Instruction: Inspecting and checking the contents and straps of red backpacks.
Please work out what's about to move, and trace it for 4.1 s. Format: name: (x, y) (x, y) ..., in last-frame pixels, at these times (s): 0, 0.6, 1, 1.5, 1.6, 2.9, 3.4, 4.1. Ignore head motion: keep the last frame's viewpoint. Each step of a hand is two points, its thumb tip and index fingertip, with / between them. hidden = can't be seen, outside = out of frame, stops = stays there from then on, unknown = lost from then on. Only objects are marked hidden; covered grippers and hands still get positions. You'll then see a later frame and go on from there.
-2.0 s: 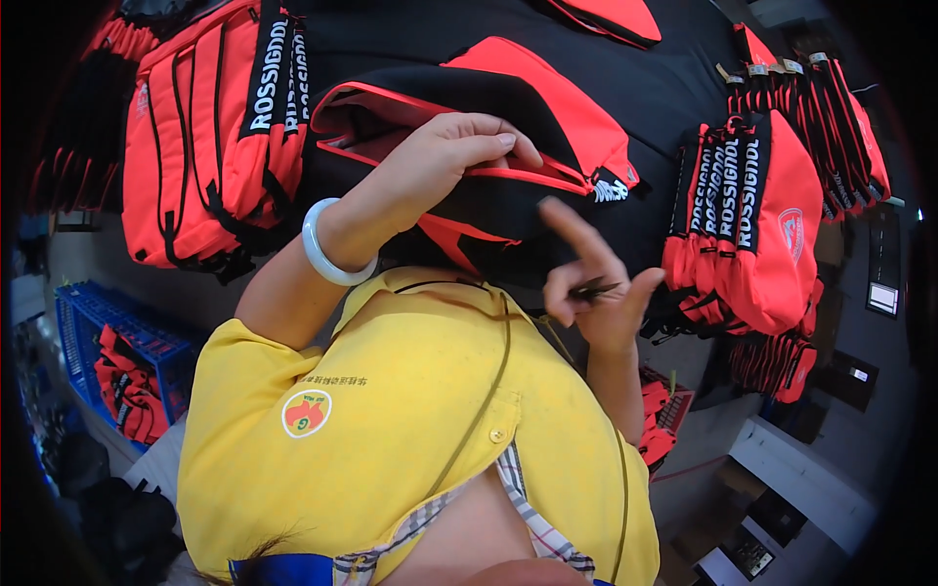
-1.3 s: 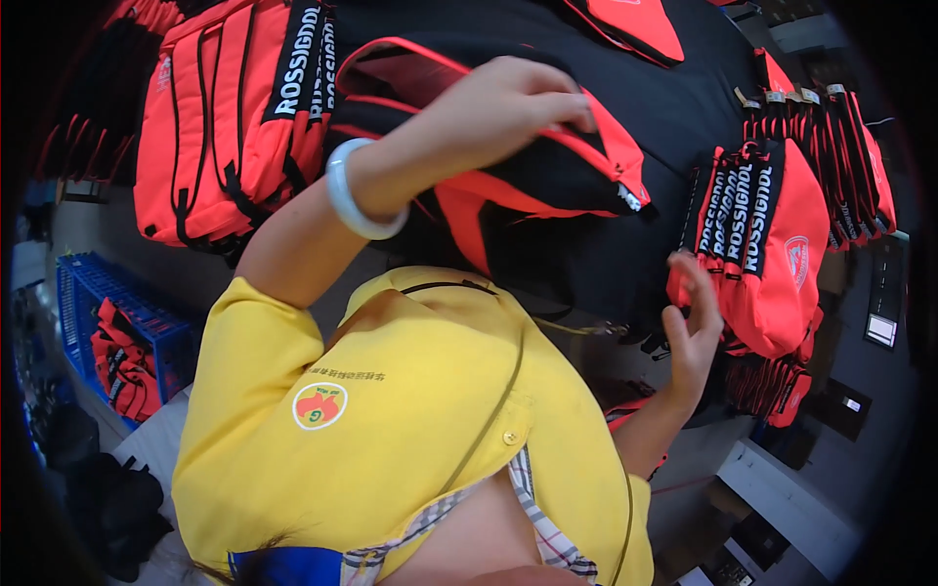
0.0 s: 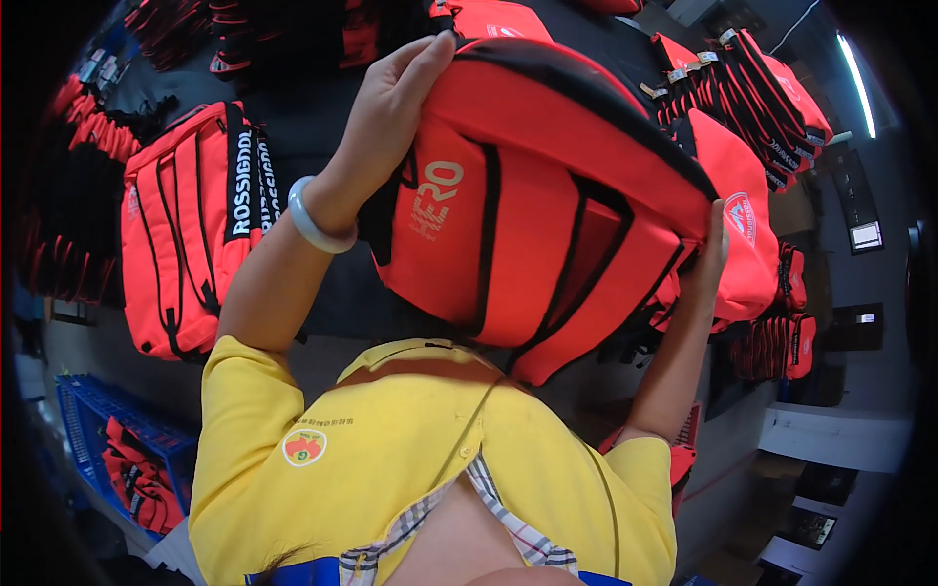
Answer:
red and black backpack: (535, 212) (512, 209) (541, 173) (480, 215) (450, 208) (405, 228) (425, 272) (432, 267)
left hand: (454, 44)/(467, 65) (445, 86)/(427, 80) (492, 154)/(496, 77) (437, 181)/(418, 144) (397, 167)/(398, 126) (392, 196)/(393, 136) (421, 211)/(437, 229) (412, 197)/(437, 205)
right hand: (718, 201)/(698, 188) (687, 170)/(691, 198) (698, 130)/(700, 155) (619, 178)/(634, 174) (493, 227)/(512, 207) (421, 290)/(404, 276) (469, 313)/(465, 290) (448, 345)/(431, 309)

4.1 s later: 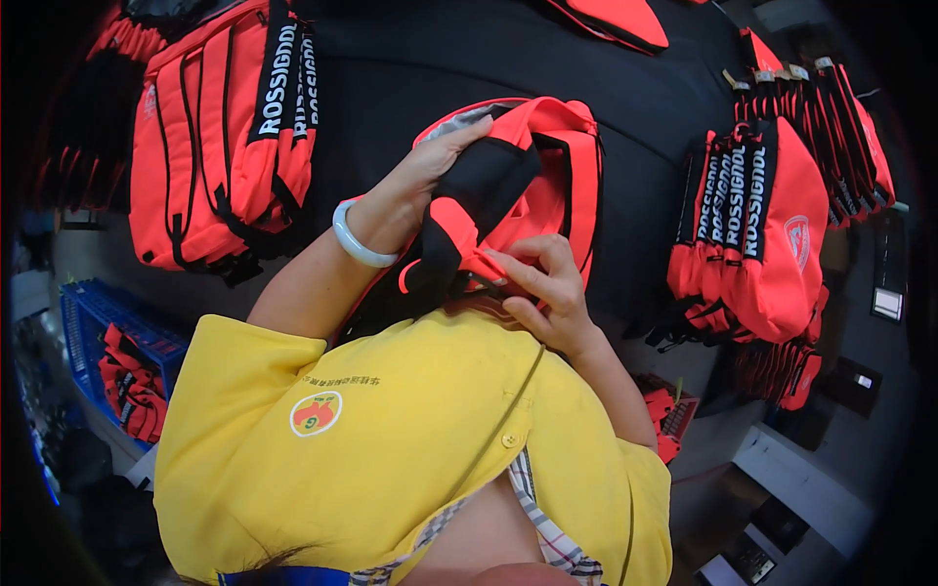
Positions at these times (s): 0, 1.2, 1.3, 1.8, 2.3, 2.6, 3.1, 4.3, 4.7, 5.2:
red and black backpack: (498, 205) (481, 219) (482, 213) (484, 214) (479, 213) (484, 222) (473, 234) (483, 226) (496, 213) (503, 219)
small black thread snips: hidden hidden hidden hidden (583, 351) (611, 278) (500, 212) (651, 219) (703, 346) (642, 255)
left hand: (488, 118)/(515, 134) (463, 102)/(504, 150) (458, 101)/(488, 138) (435, 219)/(455, 144) (427, 200)/(492, 144) (446, 181)/(507, 149) (446, 190)/(505, 148) (461, 135)/(508, 152) (475, 164)/(504, 151) (472, 199)/(508, 153)
right hand: (497, 298)/(489, 255) (563, 349)/(538, 343) (546, 331)/(539, 330) (526, 333)/(525, 328) (583, 358)/(585, 343) (611, 286)/(617, 283) (491, 217)/(520, 207) (651, 231)/(656, 242) (694, 336)/(691, 336) (617, 236)/(618, 232)

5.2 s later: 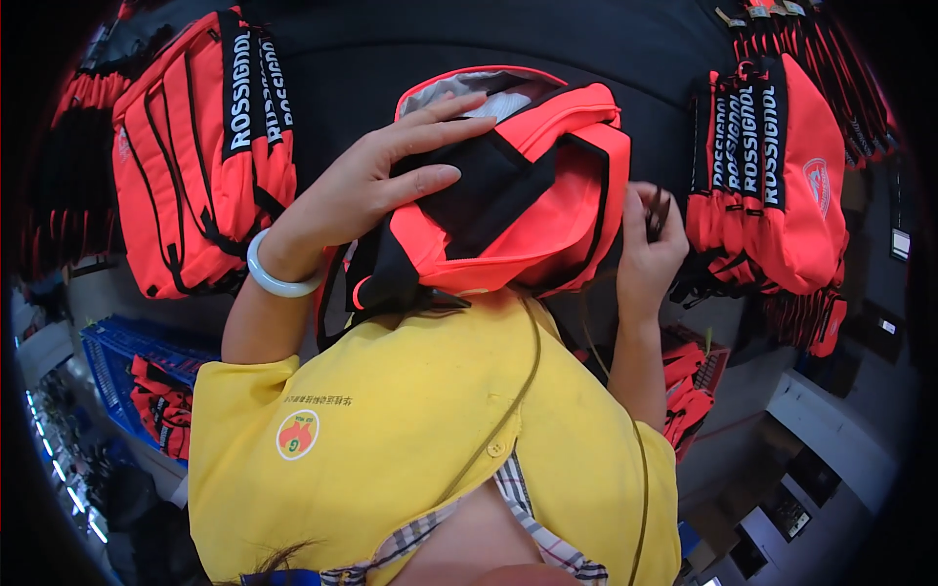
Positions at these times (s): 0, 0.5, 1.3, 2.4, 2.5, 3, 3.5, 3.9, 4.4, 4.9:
red and black backpack: (491, 198) (500, 196) (569, 224) (527, 179) (525, 172) (535, 183) (518, 176) (516, 170) (508, 151) (474, 137)
left hand: (452, 181)/(486, 122) (518, 154)/(513, 102) (557, 349)/(593, 346) (470, 146)/(492, 113) (464, 133)/(483, 106) (429, 17)/outside (501, 27)/(527, 25) (509, 40)/(530, 40) outside (399, 249)/(392, 239)
right hand: (625, 197)/(626, 191) (572, 282)/(632, 236) (692, 96)/(708, 104) (712, 204)/(713, 180) (658, 239)/(644, 231) (659, 242)/(609, 234) (647, 256)/(601, 251) (650, 255)/(599, 247) (585, 260)/(586, 247) (570, 231)/(568, 222)

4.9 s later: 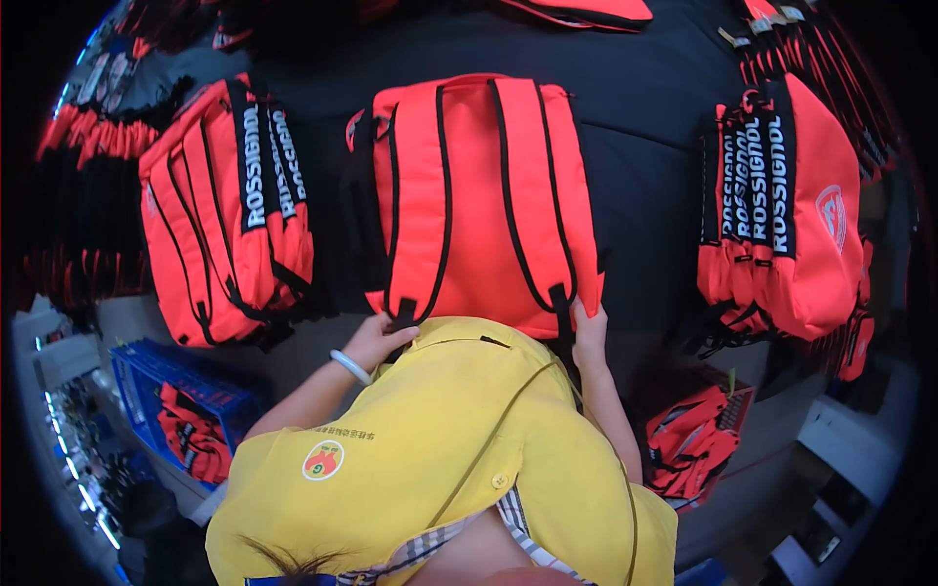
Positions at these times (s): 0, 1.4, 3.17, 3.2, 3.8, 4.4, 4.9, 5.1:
red and black backpack: (476, 205) (507, 170) (484, 205) (486, 204) (493, 197) (482, 132) (482, 153) (490, 169)
left hand: (407, 317)/(402, 306) (423, 207)/(415, 168) (417, 251)/(467, 213) (416, 249)/(466, 211) (394, 307)/(385, 289) (393, 284)/(382, 274) (352, 309)/(355, 317) (378, 308)/(397, 291)
right hand: (575, 293)/(575, 283) (614, 229)/(597, 231) (618, 254)/(601, 257) (620, 253)/(599, 255) (572, 329)/(571, 336) (580, 282)/(584, 273) (584, 329)/(570, 330) (570, 327)/(553, 294)

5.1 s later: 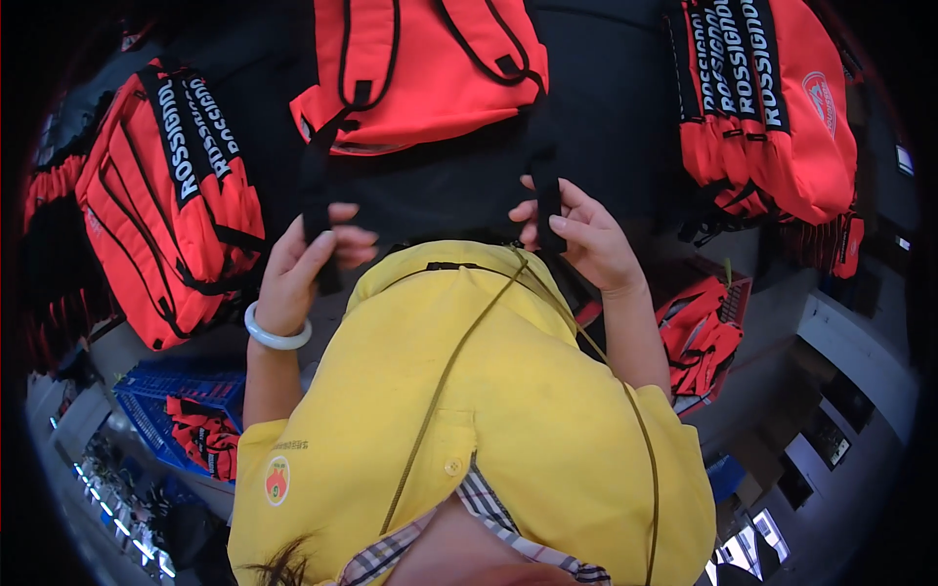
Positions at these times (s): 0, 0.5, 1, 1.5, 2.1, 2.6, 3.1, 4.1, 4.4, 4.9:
red and black backpack: (425, 56) (410, 41) (405, 11) (399, 6) (383, 19) (385, 36) (390, 37) (383, 35) stops
small black thread snips: hidden hidden hidden hidden (562, 240) (531, 194) (541, 184) (482, 192) stops
left hand: (328, 239)/(347, 215) (455, 191)/(473, 140) (463, 193)/(475, 166) (430, 194)/(441, 178) (432, 193)/(444, 152) (453, 220)/(470, 167) (464, 224)/(482, 173) (462, 227)/(484, 198) stops
right hand: (554, 215)/(527, 183) (500, 196)/(482, 148) (503, 204)/(498, 170) (507, 258)/(525, 244) (574, 245)/(565, 235) (509, 201)/(526, 184) (521, 187)/(537, 173) (477, 205)/(506, 180) stops

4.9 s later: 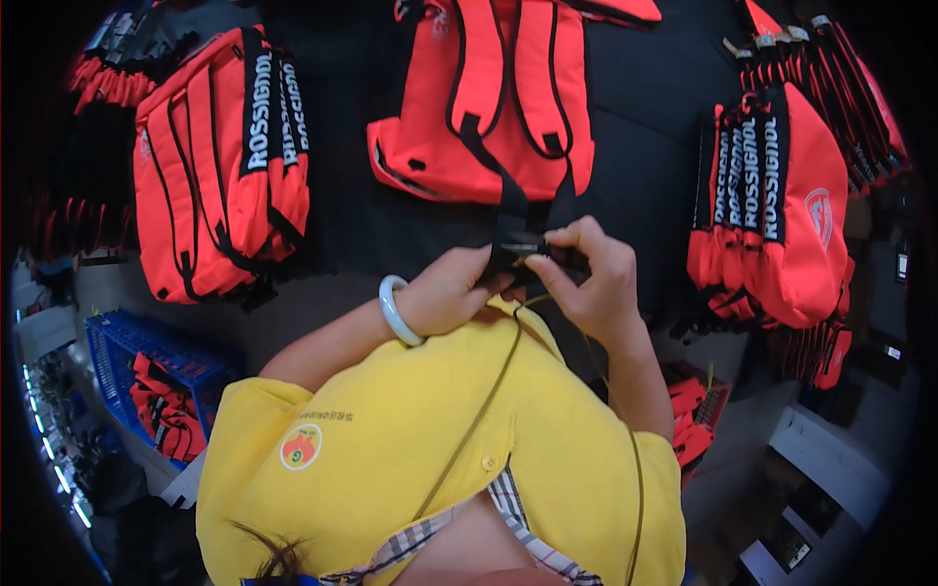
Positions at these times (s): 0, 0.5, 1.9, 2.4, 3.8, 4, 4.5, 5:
red and black backpack: (488, 95) (490, 92) (487, 122) (489, 120) (486, 95) (489, 105) (496, 125) (485, 123)
small black thread snips: (533, 249) (601, 252) hidden hidden hidden hidden hidden hidden
left hand: (503, 279)/(530, 264) (484, 269)/(498, 246) (360, 302)/(358, 292) (354, 298)/(341, 278) (358, 291)/(349, 281) (367, 280)/(369, 282) (434, 257)/(446, 215) (465, 252)/(483, 219)
right hand: (529, 260)/(556, 245) (593, 255)/(607, 251) (574, 318)/(591, 304) (573, 329)/(589, 312) (575, 325)/(587, 314) (578, 317)/(570, 316) (559, 298)/(551, 265) (556, 274)/(545, 247)

